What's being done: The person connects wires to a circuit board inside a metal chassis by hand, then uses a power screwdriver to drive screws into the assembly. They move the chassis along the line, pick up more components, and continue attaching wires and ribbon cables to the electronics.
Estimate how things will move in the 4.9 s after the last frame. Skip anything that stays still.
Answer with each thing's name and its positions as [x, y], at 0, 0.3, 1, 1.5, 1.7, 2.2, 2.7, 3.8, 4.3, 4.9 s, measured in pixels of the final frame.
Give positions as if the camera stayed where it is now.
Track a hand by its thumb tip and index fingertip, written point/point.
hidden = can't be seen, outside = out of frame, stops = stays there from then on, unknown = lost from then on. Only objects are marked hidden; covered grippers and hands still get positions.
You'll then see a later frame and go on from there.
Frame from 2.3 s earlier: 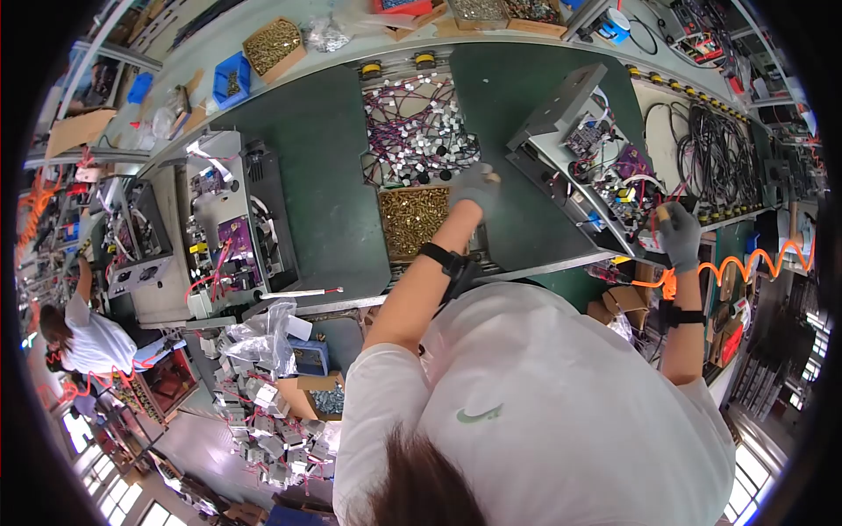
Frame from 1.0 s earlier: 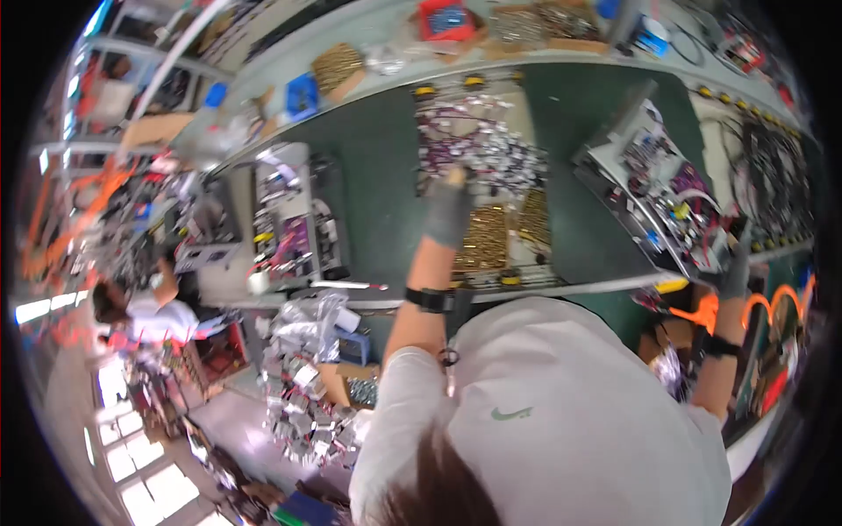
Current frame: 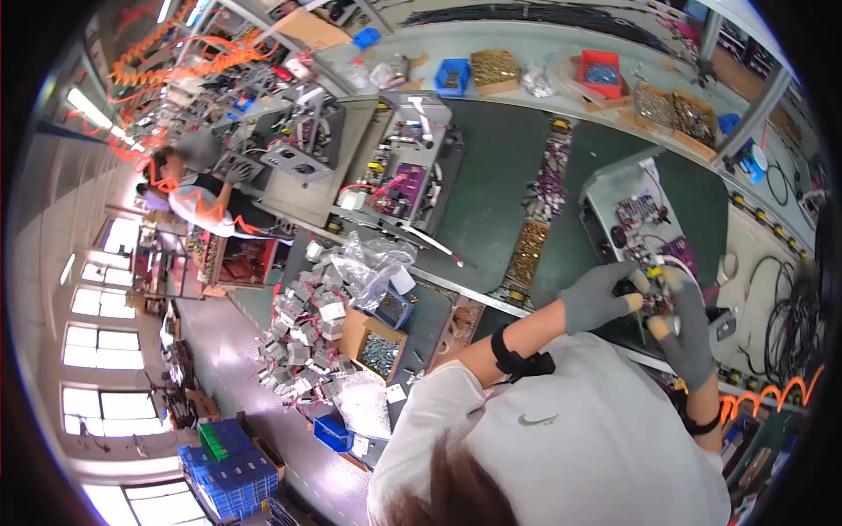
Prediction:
gray metal chassis with circuit boards: [645, 243] [654, 240] [640, 246] [633, 248] [630, 251] [629, 254] [634, 258] [648, 237] [666, 252] [675, 230]
left hand: [641, 302]/[644, 284] [628, 306]/[627, 291] [594, 252]/[598, 235] [574, 260]/[575, 239] [568, 264]/[570, 245] [558, 262]/[564, 246] [558, 265]/[565, 248] [579, 233]/[584, 224] [611, 231]/[612, 228] [637, 171]/[640, 199]
right hand: [661, 318]/[669, 278] [654, 302]/[648, 287] [638, 264]/[629, 259] [635, 190]/[633, 185] [637, 194]/[633, 188] [631, 187]/[637, 180] [641, 198]/[644, 192] [704, 276]/[710, 248] [679, 343]/[717, 330] [734, 239]/[743, 218]

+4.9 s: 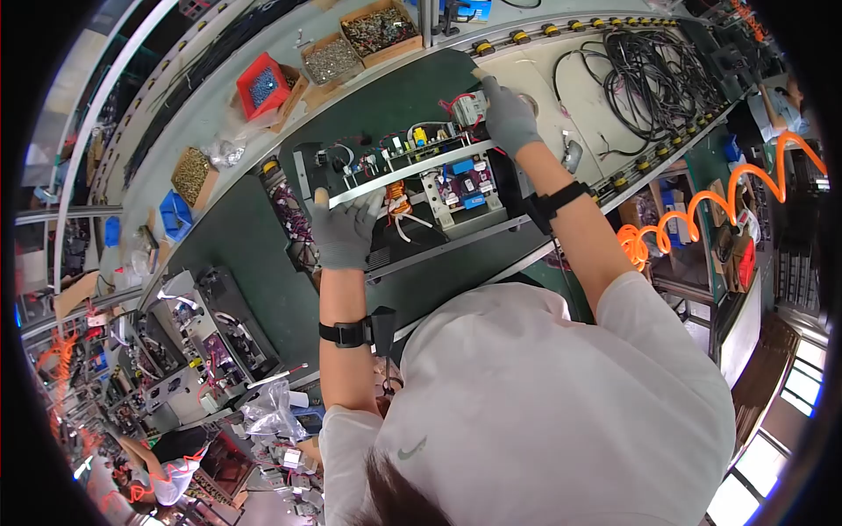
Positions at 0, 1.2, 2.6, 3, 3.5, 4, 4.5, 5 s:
left hand: [318, 186]/[357, 186] [367, 203]/[388, 189] [401, 170]/[393, 167] [406, 165]/[399, 171] [414, 161]/[401, 156] [410, 168]/[400, 162] [379, 201]/[365, 186] [370, 268]/[363, 257]
right hand: [495, 105]/[488, 76] [464, 101]/[448, 82] [462, 97]/[448, 83] [460, 97]/[448, 84] [461, 93]/[448, 84] [462, 91]/[450, 82] [480, 108]/[477, 85] [566, 293]/[569, 286]

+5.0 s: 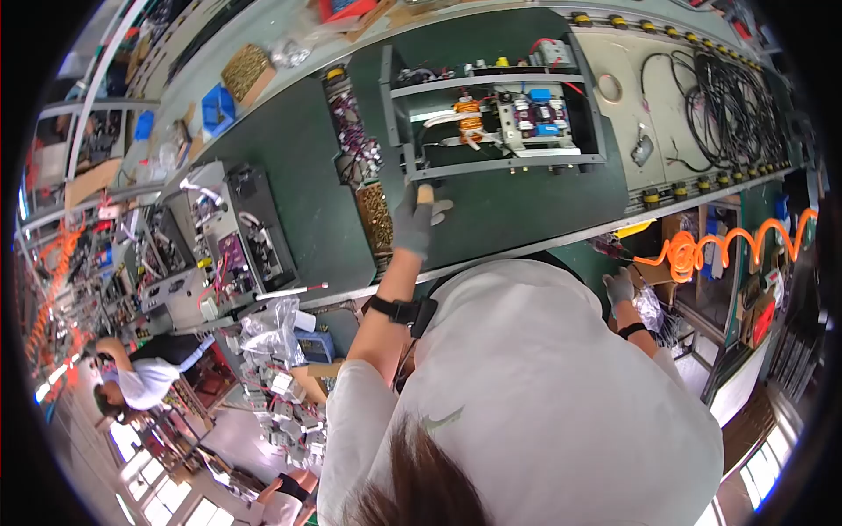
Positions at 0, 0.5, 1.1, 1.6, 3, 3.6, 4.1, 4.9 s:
gray metal chassis with circuit boards: [489, 116] [540, 107] [593, 96] stops
red pneumatic screwdriver: [609, 246] [609, 248] [638, 231] [616, 214] [633, 219] [621, 186] [714, 235] [718, 248]
dark green work pallet: [489, 131] [527, 132] [578, 120] stops
left hand: [429, 193]/[421, 182] [481, 157]/[477, 164] [489, 138]/[487, 137] [464, 198]/[465, 177] [464, 176]/[463, 175] [521, 188]/[521, 184] [555, 213]/[557, 204] [544, 187]/[545, 198]
right hand: [604, 281]/[607, 275] [604, 246]/[614, 239] [643, 231]/[652, 217] [595, 214]/[606, 206] [614, 213]/[634, 212] [600, 182]/[611, 179] [693, 225]/[696, 203] [696, 234]/[704, 214]

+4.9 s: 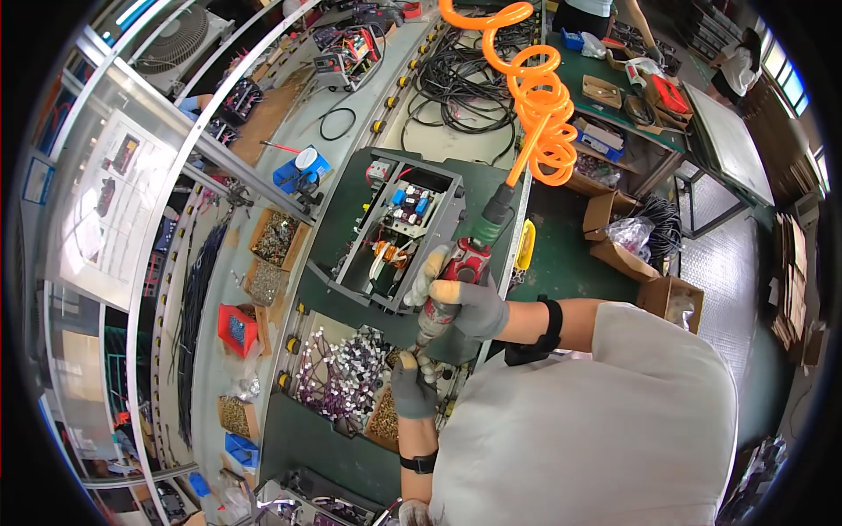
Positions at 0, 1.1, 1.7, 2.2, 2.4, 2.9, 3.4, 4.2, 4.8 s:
gray metal chassis with circuit boards: [397, 233] [387, 281] [369, 318] [361, 338] [360, 343] stops
red pneumatic screwdriver: [459, 272] [498, 222] [467, 238] [447, 255] [421, 268] [361, 286] [322, 304] [313, 315] [309, 326]
dark green work pallet: [414, 250] [400, 283] [386, 316] [375, 334] [374, 338] [373, 341] [372, 347] stops
left hand: [400, 352]/[414, 350] [408, 332]/[400, 326] [388, 344]/[392, 333] [355, 347]/[349, 345] [345, 355]/[338, 354] [359, 357]/[352, 350] [362, 342]/[353, 339] [360, 339]/[354, 340] [354, 344]/[352, 344]
right hand: [438, 294]/[432, 271] [492, 205]/[488, 194] [460, 219]/[454, 208] [436, 239]/[431, 227] [410, 246]/[405, 235] [345, 272]/[339, 262] [310, 310]/[306, 297] [309, 336]/[301, 323] [309, 346]/[301, 334]

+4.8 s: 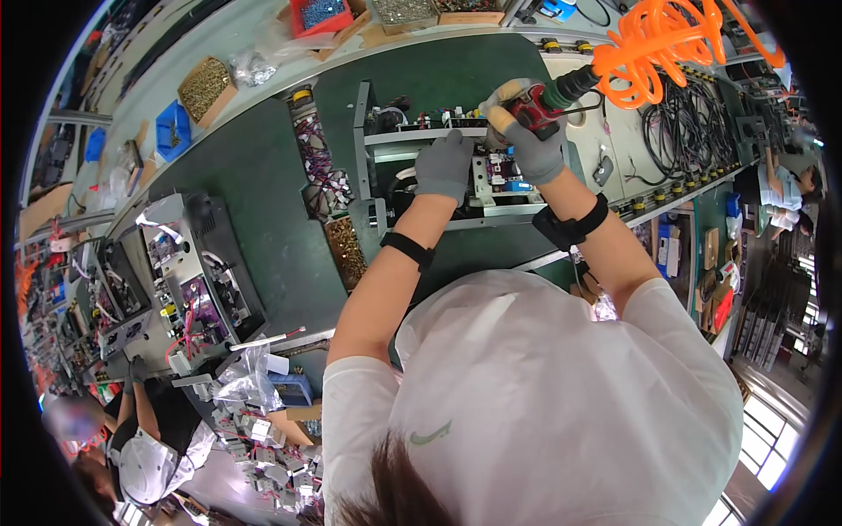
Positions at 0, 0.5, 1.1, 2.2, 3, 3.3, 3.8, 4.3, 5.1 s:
gray metal chassis with circuit boards: [460, 160] [462, 165] [537, 150] stops
red pneumatic screwdriver: [533, 107] [600, 190] [588, 210] [611, 231] [635, 242] [632, 245] [637, 244] [636, 246] [665, 219]
dark green work pallet: [454, 164] [452, 170] [512, 157] stops
left hand: [465, 152]/[462, 149] [381, 200]/[359, 185] [380, 253]/[366, 232] [365, 250]/[366, 247] [501, 257]/[507, 245] [518, 259]/[528, 246] [525, 261]/[536, 253] [523, 256]/[533, 252] [561, 212]/[573, 215]
right hand: [494, 115]/[505, 97] [581, 180]/[584, 167] [570, 209]/[578, 192] [608, 218]/[613, 196] [667, 230]/[661, 183] [675, 230]/[676, 197] [670, 228]/[670, 194] [668, 229]/[667, 194] [703, 210]/[701, 189]

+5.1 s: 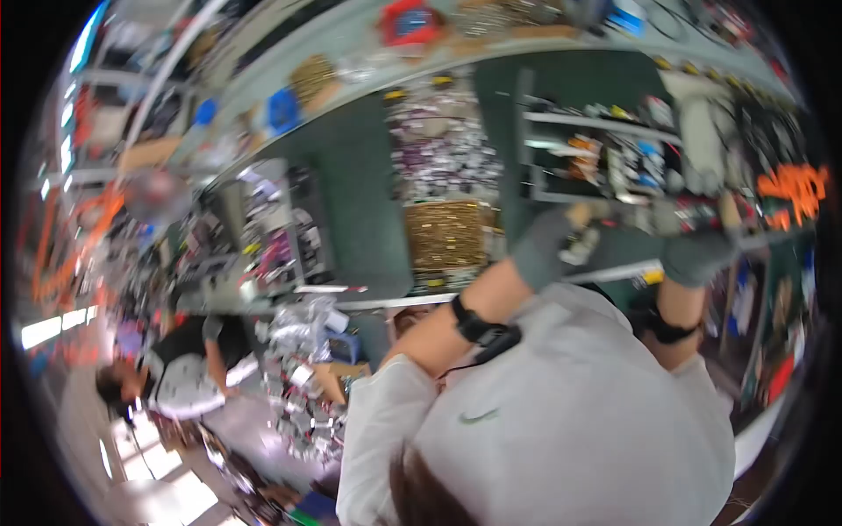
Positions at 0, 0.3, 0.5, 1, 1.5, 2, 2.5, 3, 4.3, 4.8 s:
red pneumatic screwdriver: [684, 214] [733, 208] [739, 204] [736, 207] [731, 206] [729, 207] [717, 195] [697, 186] [669, 174] [689, 176]
left hand: [580, 202]/[602, 212] [580, 198]/[574, 197] [592, 191]/[600, 181] [593, 159]/[595, 150] [581, 154]/[580, 157] [602, 183]/[601, 180] [603, 181]/[597, 178] [600, 181]/[595, 182] [597, 184]/[592, 182] [589, 158]/[592, 150]
right hand: [727, 206]/[723, 182] [763, 203]/[764, 184] [765, 200]/[761, 187] [757, 200]/[760, 188] [749, 198]/[744, 189] [745, 199]/[739, 185] [729, 186]/[721, 175] [685, 171]/[698, 164] [638, 165]/[651, 151] [668, 159]/[683, 147]

